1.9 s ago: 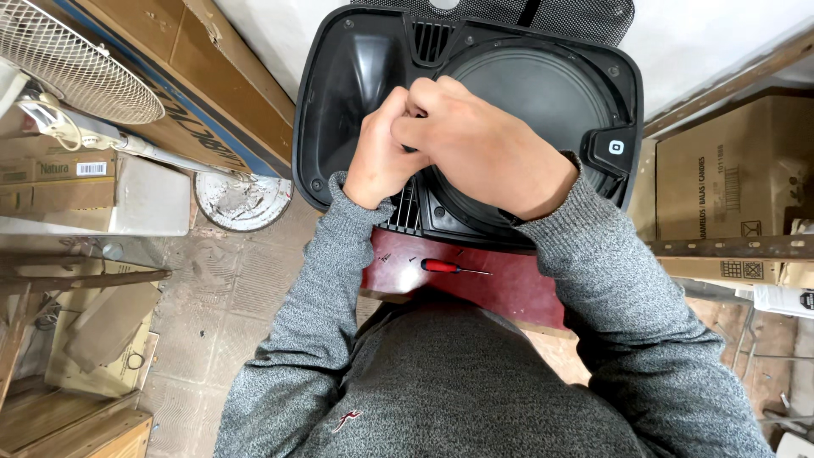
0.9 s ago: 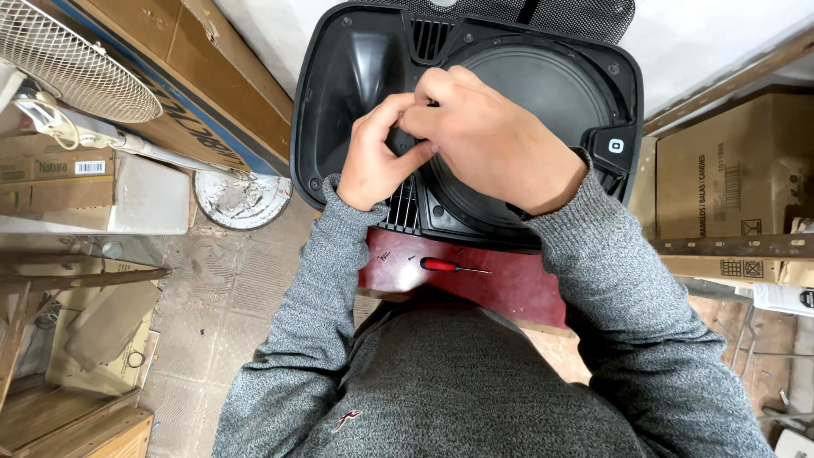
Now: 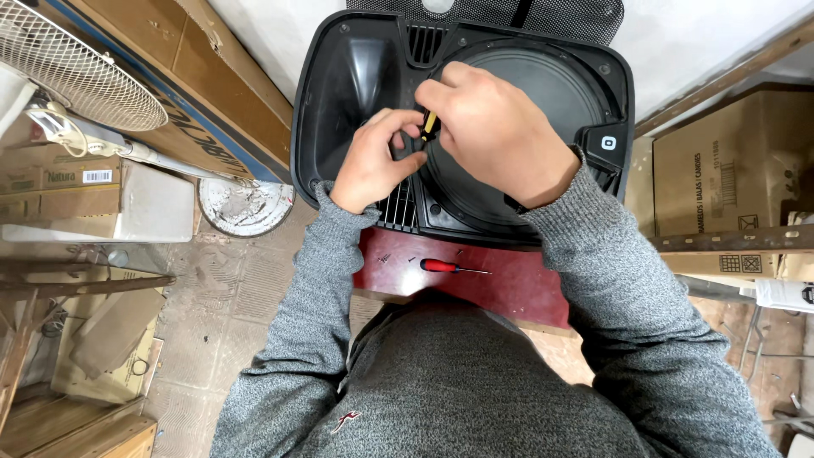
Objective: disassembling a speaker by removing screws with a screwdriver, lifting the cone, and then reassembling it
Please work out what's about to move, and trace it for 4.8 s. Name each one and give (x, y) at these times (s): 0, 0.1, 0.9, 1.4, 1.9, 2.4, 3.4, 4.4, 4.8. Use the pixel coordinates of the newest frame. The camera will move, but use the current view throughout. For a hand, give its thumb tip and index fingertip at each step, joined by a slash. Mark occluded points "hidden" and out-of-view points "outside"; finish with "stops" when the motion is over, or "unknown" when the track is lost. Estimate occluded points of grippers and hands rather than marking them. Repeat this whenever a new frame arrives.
black and yellow screwdriver: (429, 125) (433, 122) (583, 126) (637, 179) (674, 209) (573, 263) (555, 184) (467, 24) (467, 33)
left hand: (426, 154)/(423, 123) (416, 164)/(425, 134) (408, 155)/(407, 153) (400, 140)/(399, 142) (425, 151)/(411, 159) (405, 271)/(405, 274) (416, 271)/(417, 264) (455, 56)/(465, 36) (457, 48)/(471, 35)
right hand: (459, 120)/(444, 116) (465, 115)/(446, 110) (636, 131)/(613, 99) (689, 194)/(670, 160) (722, 228)/(712, 194) (604, 270)/(604, 253) (607, 185)/(606, 169) (467, 17)/(476, 9) (473, 20)/(487, 12)

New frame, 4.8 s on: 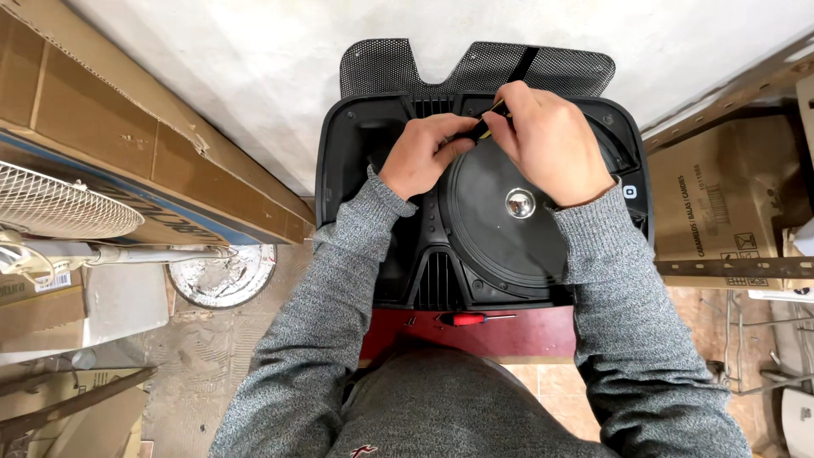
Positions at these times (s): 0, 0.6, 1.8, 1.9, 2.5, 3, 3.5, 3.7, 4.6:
black and yellow screwdriver: (485, 126) (487, 136) (481, 137) (481, 135) (475, 128) (470, 135) (465, 142) (472, 149) (460, 139)
left hand: (473, 139)/(484, 124) (474, 142)/(491, 132) (484, 147)/(493, 137) (482, 147)/(491, 139) (481, 149)/(482, 141) (469, 150)/(474, 152) (463, 156)/(464, 162) (468, 153)/(469, 158) (465, 157)/(464, 141)
right hand: (492, 117)/(506, 109) (488, 115)/(531, 132) (487, 107)/(525, 127) (484, 107)/(523, 122) (463, 122)/(506, 126) (458, 123)/(488, 122) (461, 126)/(477, 143) (472, 133)/(495, 155) (451, 140)/(481, 140)

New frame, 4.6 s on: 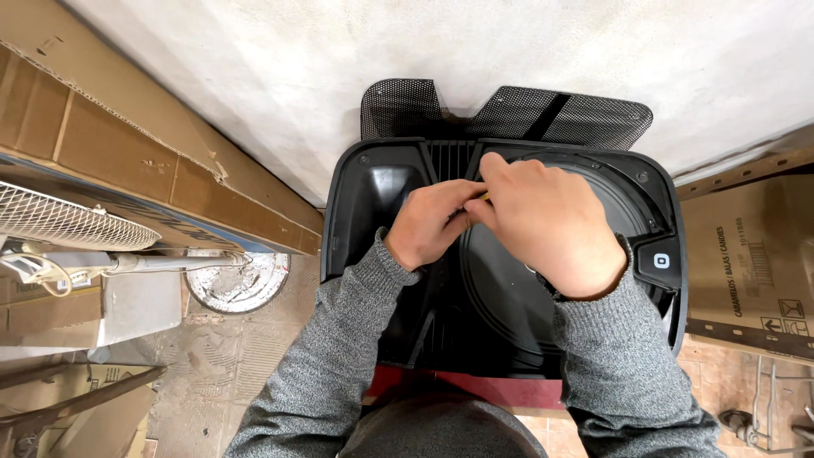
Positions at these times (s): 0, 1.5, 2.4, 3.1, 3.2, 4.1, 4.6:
black and yellow screwdriver: (483, 193) (488, 195) (495, 201) (485, 213) (501, 207) (490, 206) (490, 208)
left hand: (487, 209)/(488, 193) (492, 211)/(492, 192) (488, 217)/(496, 208) (494, 219)/(501, 205) (494, 219)/(503, 203) (495, 216)/(497, 194) (493, 217)/(502, 205)
right hand: (473, 198)/(505, 200) (492, 193)/(518, 203) (488, 199)/(534, 225) (502, 216)/(511, 220) (497, 216)/(534, 224) (507, 214)/(519, 214) (508, 188)/(542, 238)

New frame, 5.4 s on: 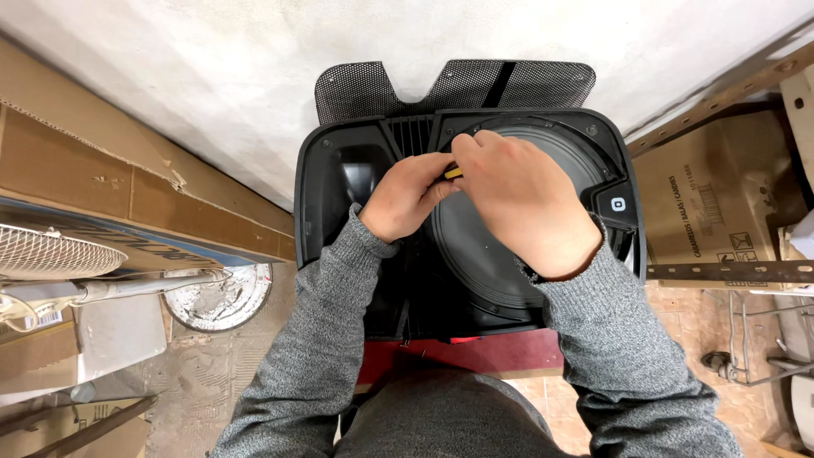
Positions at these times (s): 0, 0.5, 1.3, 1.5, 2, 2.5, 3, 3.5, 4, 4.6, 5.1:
black and yellow screwdriver: (453, 172) (463, 153) (447, 171) (455, 164) (466, 163) (462, 164) (470, 159) (463, 164) (449, 168) (438, 169) (462, 160)
left hand: (462, 181)/(469, 158) (457, 173)/(466, 174) (449, 180)/(452, 157) (452, 180)/(461, 159) (454, 178)/(465, 172) (455, 179)/(460, 169) (457, 180)/(463, 172) (457, 182)/(457, 163) (450, 183)/(454, 163) (451, 180)/(455, 170) (452, 180)/(461, 185)
right hand: (474, 180)/(483, 175) (447, 151)/(493, 175) (462, 174)/(464, 169) (460, 176)/(478, 170) (459, 160)/(500, 183) (468, 160)/(501, 179) (449, 154)/(501, 175) (460, 166)/(489, 176) (451, 145)/(490, 177) (446, 164)/(467, 166) (447, 149)/(493, 185)

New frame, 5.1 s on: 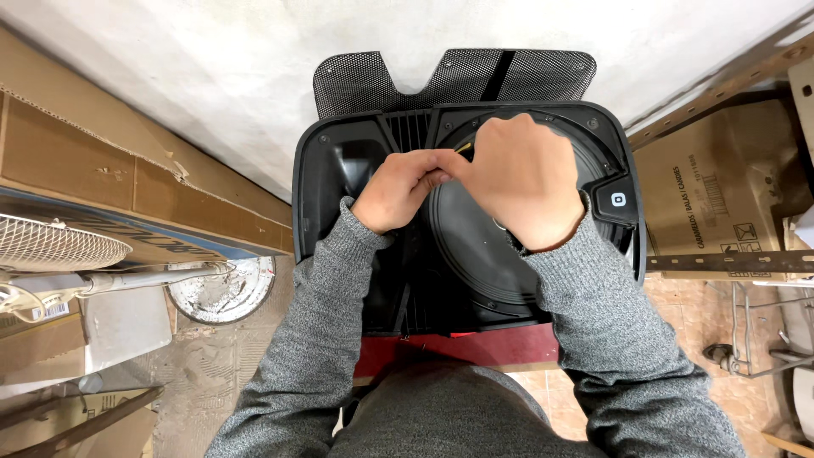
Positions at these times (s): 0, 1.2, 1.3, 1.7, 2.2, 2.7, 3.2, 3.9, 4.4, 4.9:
black and yellow screwdriver: (464, 150) (450, 139) (452, 136) (453, 150) (458, 166) (458, 158) (463, 151) (465, 169) (460, 151) (454, 170)
left hand: (453, 171)/(463, 175) (443, 165)/(450, 154) (447, 165)/(455, 151) (446, 169)/(455, 152) (449, 183)/(455, 165) (439, 174)/(451, 161) (441, 172)/(452, 157) (443, 167)/(457, 149) stops
right hand: (448, 139)/(495, 174) (432, 135)/(481, 167) (438, 131)/(482, 167) (452, 141)/(482, 174) (459, 154)/(483, 192) (456, 146)/(489, 175) (451, 161)/(501, 176) (478, 167)/(498, 170) (451, 151)/(494, 167) (469, 171)/(488, 171)

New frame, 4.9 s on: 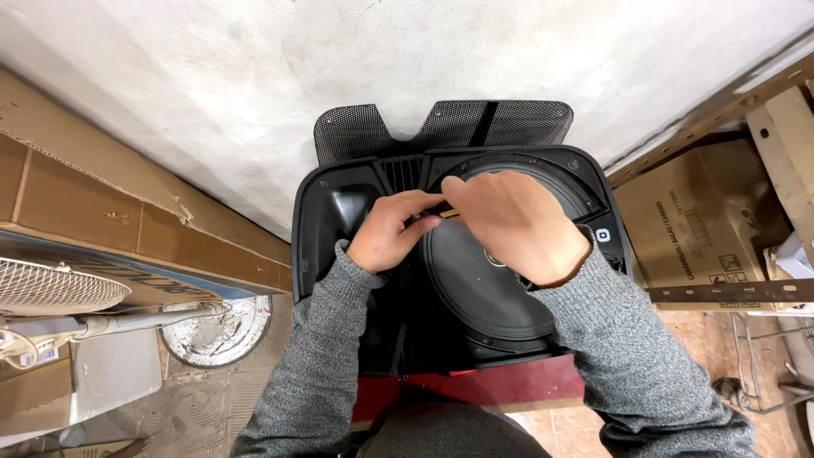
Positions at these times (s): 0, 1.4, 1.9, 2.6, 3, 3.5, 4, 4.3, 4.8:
black and yellow screwdriver: (445, 210) (440, 200) (440, 194) (443, 197) (447, 196) (440, 201) stops
right hand: (460, 210)/(477, 210) (444, 199)/(471, 207) (430, 200)/(470, 212) (443, 188)/(473, 203) (442, 197)/(480, 213) (453, 196)/(478, 208) (438, 188)/(476, 204) (444, 208)/(471, 205) (438, 189)/(474, 198)

